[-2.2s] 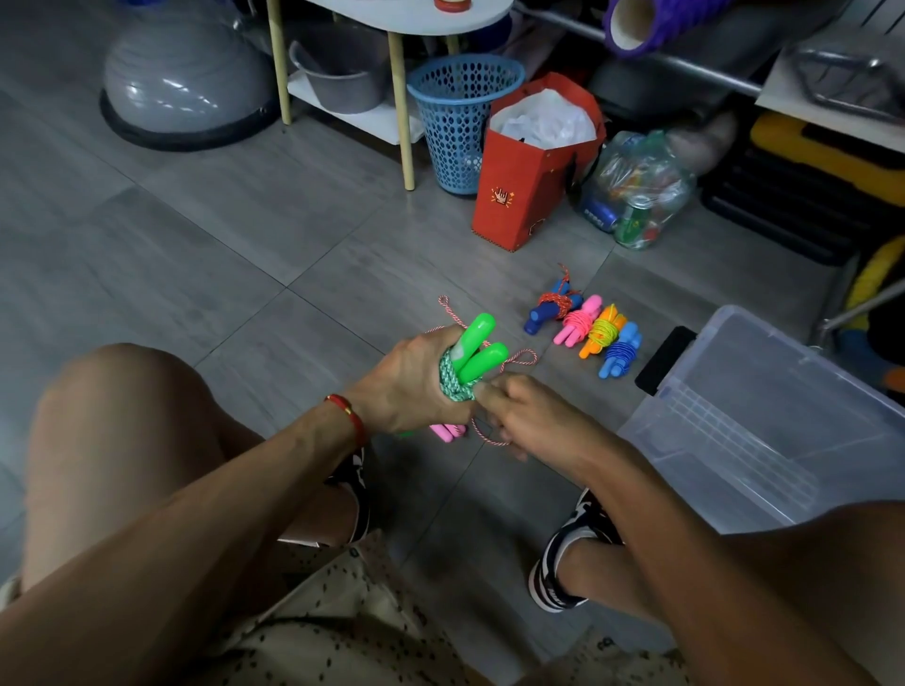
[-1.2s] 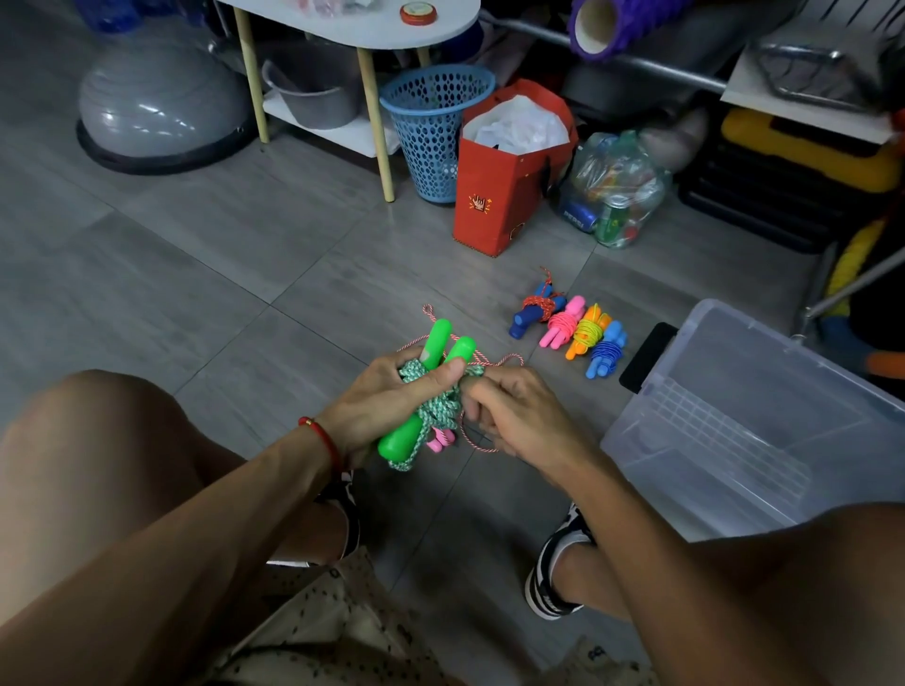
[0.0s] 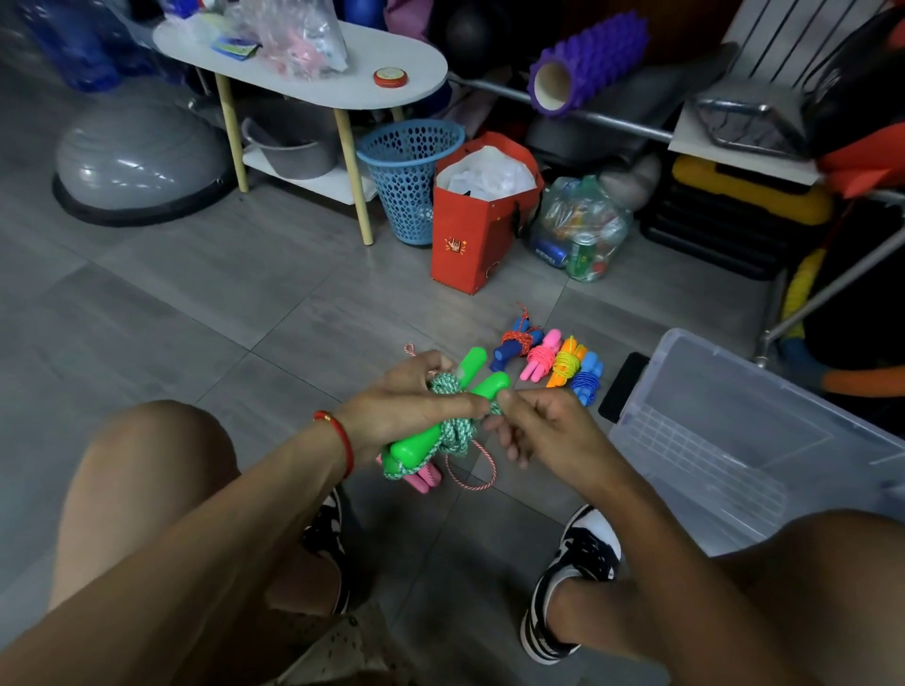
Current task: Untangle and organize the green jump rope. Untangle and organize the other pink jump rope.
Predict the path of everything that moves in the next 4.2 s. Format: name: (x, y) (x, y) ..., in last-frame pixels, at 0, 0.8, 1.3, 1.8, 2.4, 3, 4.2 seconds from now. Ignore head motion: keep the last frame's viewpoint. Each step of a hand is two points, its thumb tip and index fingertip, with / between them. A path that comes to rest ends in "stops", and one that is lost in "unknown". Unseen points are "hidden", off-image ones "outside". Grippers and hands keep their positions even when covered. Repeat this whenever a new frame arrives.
green jump rope: (447, 424) (518, 365) (487, 318) (488, 322) (473, 318) (470, 314) (484, 333)
pink jump rope with striped cord: (427, 477) (427, 477) (427, 477) (427, 477) (427, 477) (427, 477) (416, 445)
left hand: (497, 403)/(467, 384) (497, 306)/(483, 299) (456, 302)/(450, 296) (452, 318)/(443, 311) (445, 322)/(436, 314) (433, 335)/(433, 314) (403, 374)/(403, 377)
right hand: (499, 391)/(488, 429) (541, 387)/(530, 383) (484, 336)/(492, 331) (482, 336)/(491, 341) (477, 335)/(472, 353) (449, 324)/(457, 314) (415, 492)/(423, 466)

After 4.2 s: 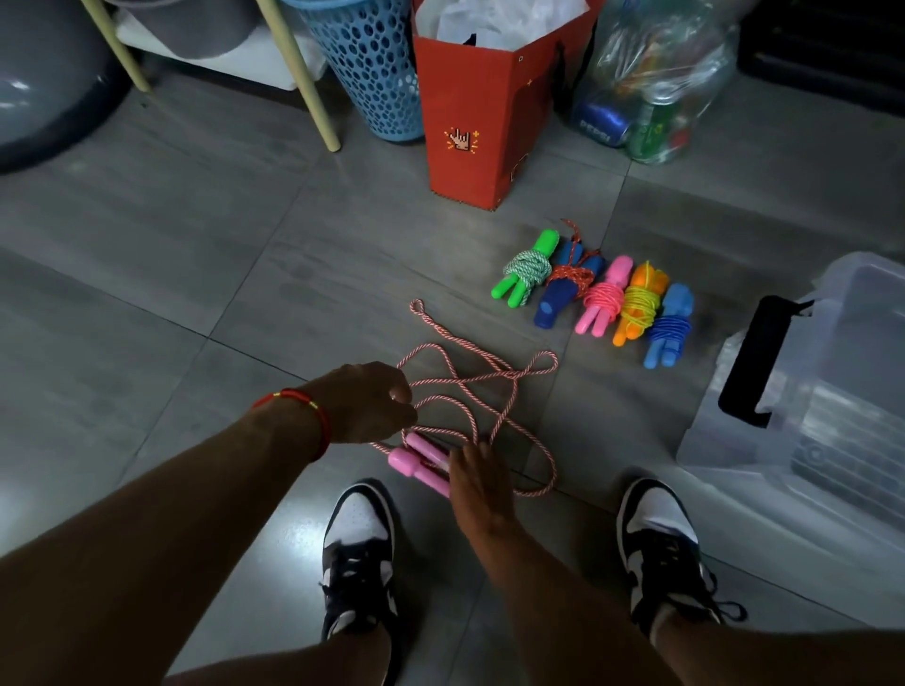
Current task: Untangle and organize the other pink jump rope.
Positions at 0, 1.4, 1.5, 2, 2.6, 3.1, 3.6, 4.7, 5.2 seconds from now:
pink jump rope with striped cord: (445, 431) (487, 543) (492, 518) (485, 501) (476, 502) (377, 589) (383, 578) (397, 601) (393, 531)
left hand: (414, 405)/(415, 401) (554, 325)/(523, 412) (453, 271)/(447, 360) (431, 448)/(440, 432) (334, 250)/(313, 353) (412, 413)/(387, 458) (353, 544)/(353, 466) (428, 481)/(445, 440) (188, 349)/(196, 361)
right hand: (455, 510)/(460, 473) (604, 293)/(677, 351) (674, 266)/(724, 329) (697, 279)/(703, 344) (875, 244)/(878, 303) (417, 393)/(468, 397) (352, 427)/(414, 447) (423, 415)/(468, 463) (545, 330)/(538, 365)

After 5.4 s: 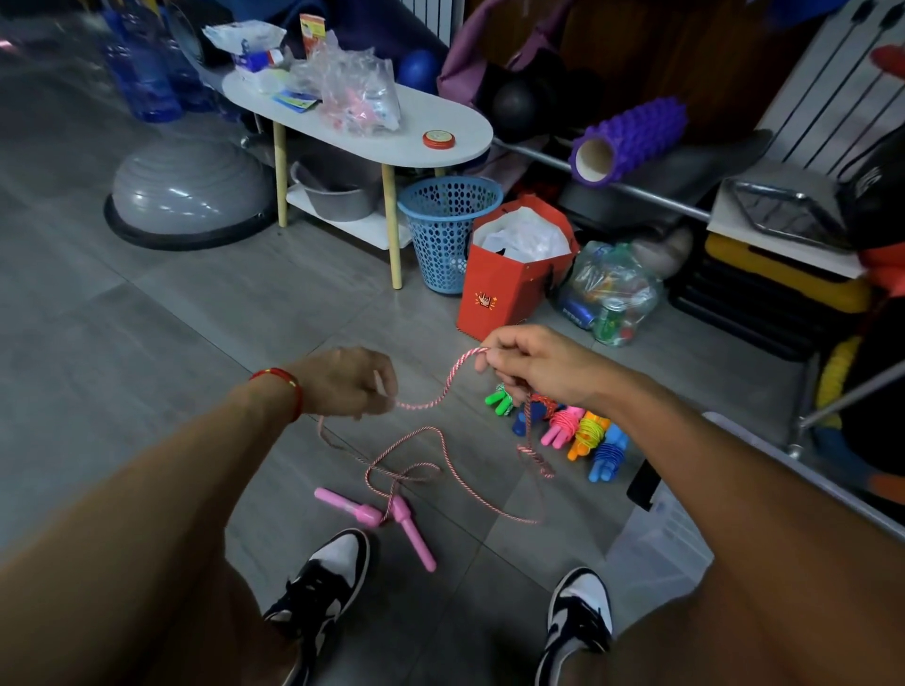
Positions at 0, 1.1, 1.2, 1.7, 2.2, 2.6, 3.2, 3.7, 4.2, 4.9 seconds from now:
pink jump rope with striped cord: (413, 470) (416, 478) (418, 481) (412, 479) (413, 475) (420, 477) (414, 476) (417, 479) (425, 489) (443, 543)
left hand: (386, 406)/(389, 402) (401, 376)/(415, 367) (468, 383)/(481, 395) (409, 325)/(415, 340) (385, 336)/(390, 342) (460, 417)/(476, 403) (442, 347)/(446, 342) (404, 326)/(401, 331) (427, 251)/(424, 288) (500, 252)/(502, 239)
right hand: (491, 351)/(481, 370) (485, 366)/(497, 395) (472, 378)/(482, 404) (505, 366)/(523, 388) (536, 351)/(535, 371) (518, 356)/(526, 378) (475, 373)/(459, 393) (515, 338)/(522, 374) (511, 355)/(530, 387) (515, 241)/(538, 289)

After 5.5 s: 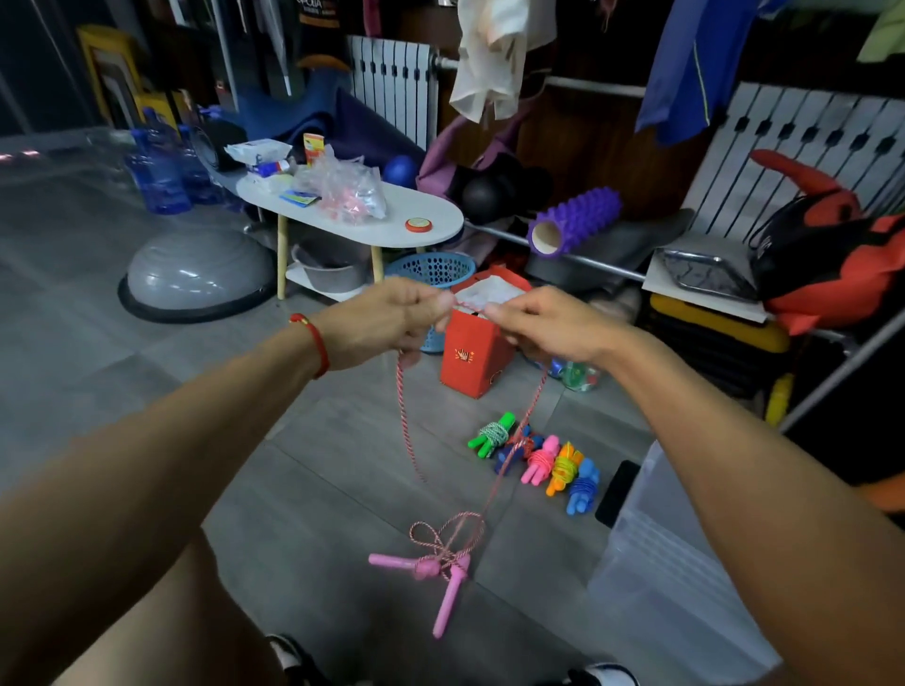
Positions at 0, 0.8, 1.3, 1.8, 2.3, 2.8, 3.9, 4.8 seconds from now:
pink jump rope with striped cord: (441, 540) (435, 545) (440, 552) (453, 541) (448, 527) (419, 535) (416, 530) (401, 523)
left hand: (454, 298)/(439, 330) (447, 361)/(441, 385) (377, 397)/(369, 374) (384, 402)/(383, 418) (406, 459)/(383, 458) (391, 529)/(395, 538) (409, 542)/(421, 543) (361, 557)/(382, 539)
right hand: (481, 306)/(514, 340) (477, 376)/(490, 402) (489, 391)/(501, 423) (512, 494)/(523, 512) (455, 461)/(452, 465) (457, 566)/(467, 565) (454, 539)/(462, 513) (438, 470)/(456, 499)

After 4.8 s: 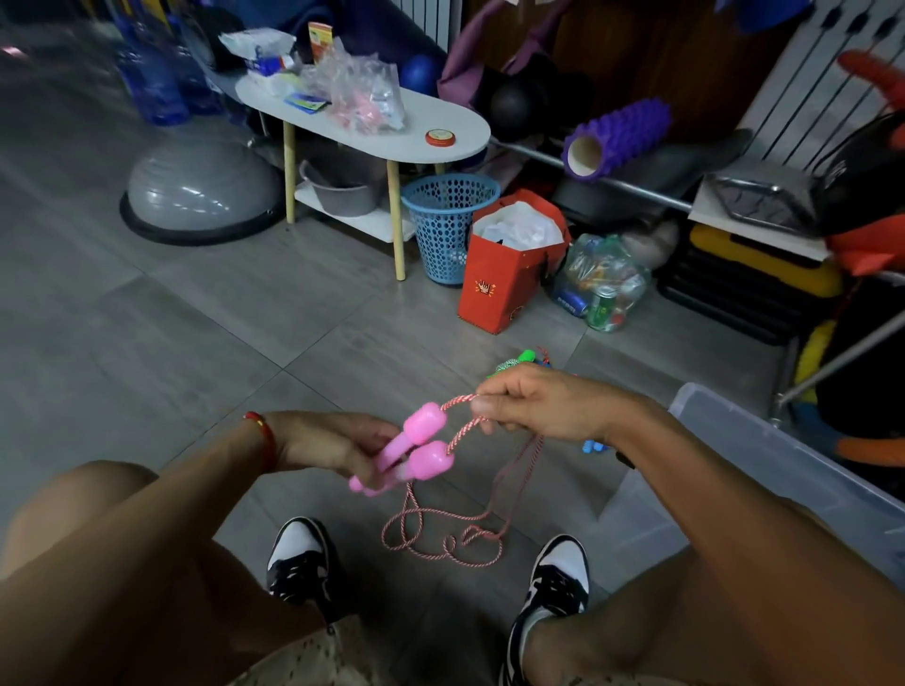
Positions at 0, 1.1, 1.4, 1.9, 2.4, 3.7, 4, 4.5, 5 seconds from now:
pink jump rope with striped cord: (427, 455) (427, 399) (428, 422) (438, 472) (450, 377) (420, 251) (425, 268) (469, 438) (460, 457)
left hand: (385, 487)/(406, 470) (369, 414)/(369, 431) (424, 436)/(418, 438) (387, 323)/(373, 363) (382, 378)/(362, 424) (338, 171)/(329, 212) (356, 205)/(360, 238) (490, 348)/(488, 392) (515, 372)/(489, 390)
right hand: (470, 403)/(488, 434) (519, 340)/(554, 379) (463, 339)/(506, 373) (541, 377)/(565, 405) (540, 325)/(577, 351) (571, 357)/(582, 388) (582, 414)/(583, 434) (495, 385)/(518, 412) (499, 398)/(524, 430)

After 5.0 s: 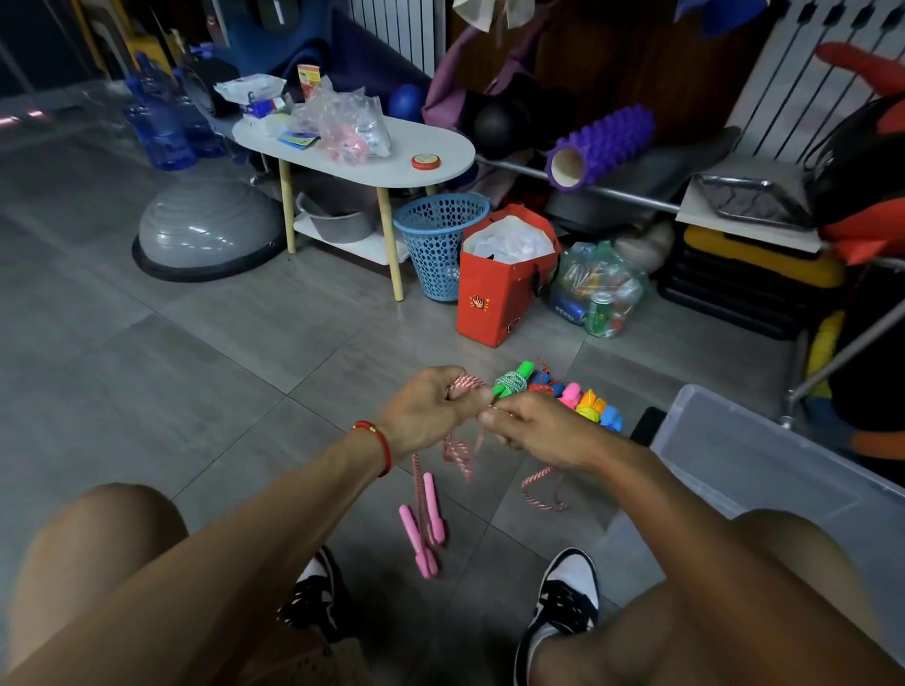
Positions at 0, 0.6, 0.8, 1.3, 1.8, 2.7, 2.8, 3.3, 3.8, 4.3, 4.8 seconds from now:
pink jump rope with striped cord: (441, 474) (410, 390) (390, 379) (416, 431) (387, 434) (381, 485) (379, 476) (449, 330) (433, 447) (459, 367) (446, 332)
left hand: (491, 387)/(467, 406) (411, 333)/(398, 347) (384, 320)/(373, 337) (380, 292)/(379, 322) (469, 318)/(467, 338) (477, 371)/(462, 400) (479, 366)/(460, 397) (417, 391)/(387, 395) (482, 376)/(473, 383) (480, 371)/(468, 360) (465, 348)/(464, 351)
right hand: (477, 413)/(504, 443) (544, 408)/(559, 440) (559, 399)/(553, 429) (598, 417)/(605, 433) (465, 379)/(459, 322) (450, 427)/(450, 379) (439, 408)/(461, 391) (582, 198)/(598, 252) (458, 352)/(449, 349) (500, 318)/(508, 353) (505, 267)/(506, 299)

